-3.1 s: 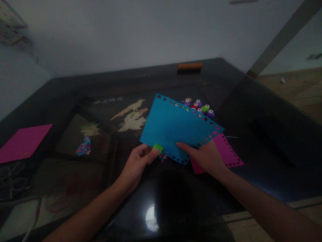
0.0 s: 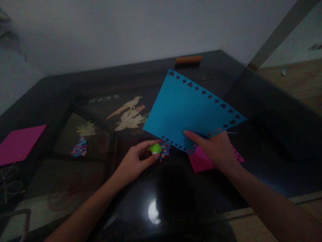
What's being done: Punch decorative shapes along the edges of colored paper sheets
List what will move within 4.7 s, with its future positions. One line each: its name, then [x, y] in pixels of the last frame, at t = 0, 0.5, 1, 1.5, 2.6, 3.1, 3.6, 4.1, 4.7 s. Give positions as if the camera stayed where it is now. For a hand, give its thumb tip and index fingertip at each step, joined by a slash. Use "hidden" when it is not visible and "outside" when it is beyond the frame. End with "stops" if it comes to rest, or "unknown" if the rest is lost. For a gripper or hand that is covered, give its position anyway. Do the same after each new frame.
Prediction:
blue paper sheet with punched edges: [187, 113] [188, 112] [188, 112] [187, 113] [187, 113] [184, 119] [199, 115] [230, 115] [214, 137]
green craft punch: [155, 149] [153, 151] [151, 153] [148, 152] [148, 152] [147, 143] [143, 138] [146, 135] [169, 111]
left hand: [160, 154]/[160, 143] [153, 159]/[161, 142] [149, 160]/[160, 147] [146, 160]/[158, 147] [147, 159]/[156, 146] [146, 139]/[151, 138] [148, 141]/[149, 133] [151, 137]/[151, 133] [171, 114]/[171, 111]
right hand: [185, 131]/[192, 108] [185, 131]/[192, 108] [185, 131]/[191, 110] [185, 131]/[193, 108] [186, 130]/[187, 114] [189, 125]/[189, 122] [211, 111]/[209, 106] [245, 113]/[243, 111] [225, 125]/[219, 121]

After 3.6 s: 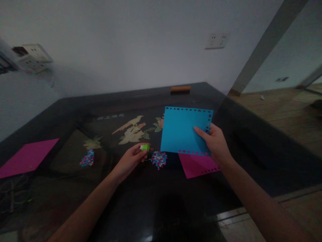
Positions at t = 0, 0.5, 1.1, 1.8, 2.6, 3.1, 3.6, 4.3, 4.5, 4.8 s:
blue paper sheet with punched edges: [187, 130] [212, 131] [201, 148] [201, 152] [199, 154] stops
green craft punch: [145, 148] [146, 147] [165, 127] [168, 127] stops
left hand: [149, 150]/[149, 145] [151, 148]/[151, 145] [167, 130]/[167, 127] [168, 131]/[169, 123] [178, 164]/[182, 152] [184, 173]/[185, 155] [183, 173]/[185, 155] [183, 174]/[184, 156] [183, 174]/[184, 157] [185, 175]/[188, 157]
right hand: [194, 127]/[193, 124] [220, 129]/[221, 127] [208, 138]/[204, 136] [206, 143]/[206, 140] [202, 145]/[201, 140] [203, 146]/[202, 141] [202, 146]/[202, 139] [203, 147]/[201, 140] [206, 146]/[204, 137] [209, 144]/[209, 135]

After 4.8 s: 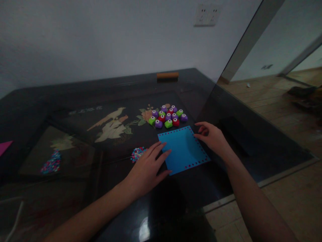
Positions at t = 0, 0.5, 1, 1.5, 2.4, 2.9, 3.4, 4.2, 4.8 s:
left hand: [168, 171]/[171, 152] [175, 178]/[181, 164] [173, 174]/[180, 163] [173, 174]/[179, 163] [159, 183]/[160, 183] [147, 233]/[134, 229] [146, 230]/[136, 227] [147, 228]/[136, 225] [147, 229]/[135, 227]
right hand: [195, 136]/[195, 126] [189, 129]/[186, 125] [189, 129]/[186, 126] [191, 128]/[187, 126] [185, 127]/[187, 134] outside/[157, 226] outside/[157, 227] [144, 239]/[151, 222] [141, 239]/[152, 221]

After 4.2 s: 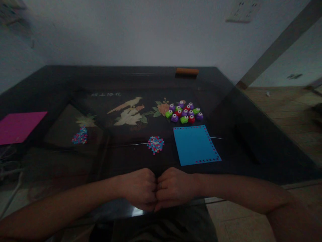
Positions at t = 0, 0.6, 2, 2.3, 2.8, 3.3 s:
left hand: [156, 204]/[148, 200] [157, 205]/[146, 202] [156, 201]/[148, 198] [156, 201]/[149, 197] [157, 199]/[148, 196] [156, 200]/[150, 194]
right hand: [156, 211]/[161, 200] [154, 210]/[162, 200] [154, 204]/[162, 196] [154, 205]/[162, 195] [154, 204]/[161, 194] [154, 202]/[161, 194]

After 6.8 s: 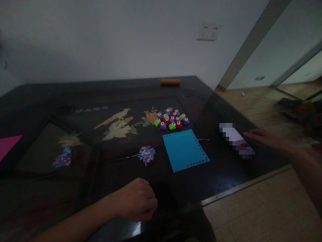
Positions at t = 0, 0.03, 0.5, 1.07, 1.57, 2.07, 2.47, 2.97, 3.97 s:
black smartphone: [236, 141] [236, 141] [236, 140] [234, 139] [234, 139] [231, 149] [225, 155] [224, 156] [227, 161]
right hand: [244, 134]/[247, 136] [244, 133]/[245, 136] [233, 135]/[236, 129] [226, 139]/[235, 129] [227, 138]/[234, 128] [223, 149]/[231, 136] [218, 156]/[227, 142] [216, 158]/[224, 145] [221, 170]/[235, 155]

